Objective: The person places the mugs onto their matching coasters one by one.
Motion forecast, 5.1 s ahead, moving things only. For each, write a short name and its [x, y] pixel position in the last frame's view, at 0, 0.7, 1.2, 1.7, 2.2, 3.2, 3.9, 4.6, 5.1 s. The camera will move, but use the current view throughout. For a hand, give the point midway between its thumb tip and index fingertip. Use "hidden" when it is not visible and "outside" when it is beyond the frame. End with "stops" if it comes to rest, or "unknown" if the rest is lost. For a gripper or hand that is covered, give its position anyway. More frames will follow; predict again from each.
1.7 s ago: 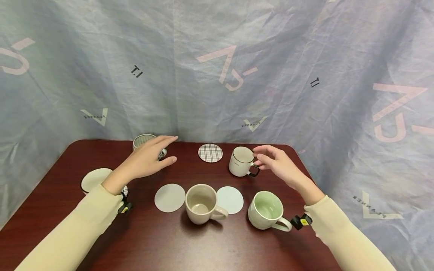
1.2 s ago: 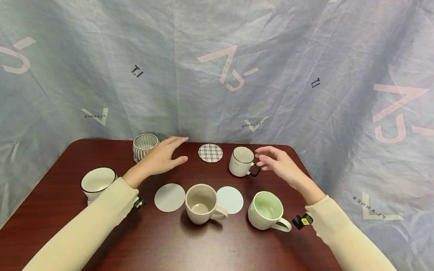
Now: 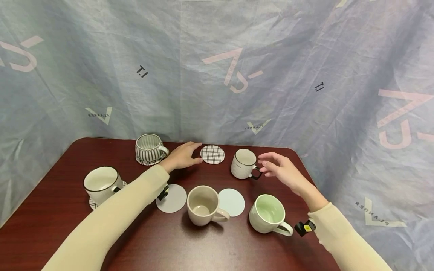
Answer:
right hand: [262, 160] [262, 161] [263, 161] [263, 160] [264, 160] [259, 166] [255, 171] stops

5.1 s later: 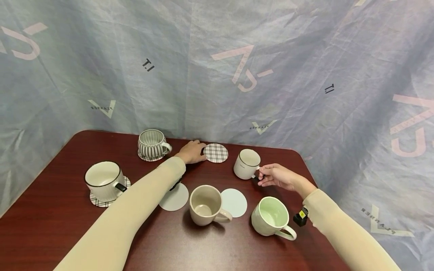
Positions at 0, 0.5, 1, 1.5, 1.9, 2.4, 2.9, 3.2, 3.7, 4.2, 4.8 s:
small white mug with black rim and handle: [247, 164] [247, 162] [246, 153] [239, 148] [233, 143] [225, 140] [223, 140] [221, 141] stops
right hand: [261, 174] [261, 171] [259, 162] [253, 156] [248, 150] [240, 145] [237, 145] [235, 147] [234, 148] stops

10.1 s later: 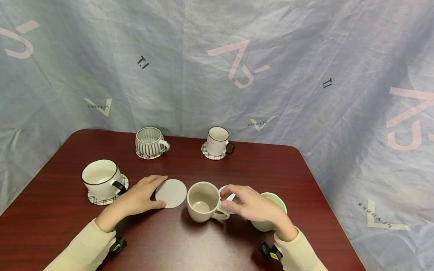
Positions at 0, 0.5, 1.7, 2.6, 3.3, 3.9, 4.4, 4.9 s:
beige mug: [203, 202] [203, 202] [202, 202] [196, 196] [182, 181] [173, 180] stops
right hand: [221, 201] [221, 205] [220, 217] [216, 206] [199, 195] [189, 191] stops

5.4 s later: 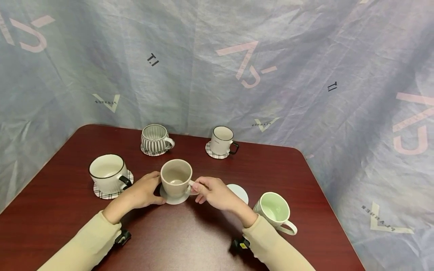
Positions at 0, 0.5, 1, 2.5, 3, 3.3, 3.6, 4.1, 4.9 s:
left hand: [167, 192] [169, 181] [180, 169] [229, 197] stops
right hand: [192, 189] [217, 180] [249, 178] [290, 199] [289, 208] [288, 213] [290, 221] [293, 226] [292, 231]

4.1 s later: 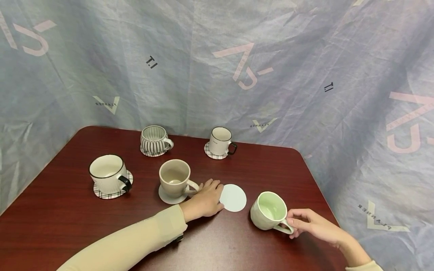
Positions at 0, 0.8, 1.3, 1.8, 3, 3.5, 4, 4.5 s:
light green mug: [269, 211] [269, 210] [267, 206] [265, 193] [244, 186] [241, 187] stops
right hand: [289, 224] [288, 230] [289, 223] [287, 210] [264, 201] [260, 202] [259, 202] [257, 203]

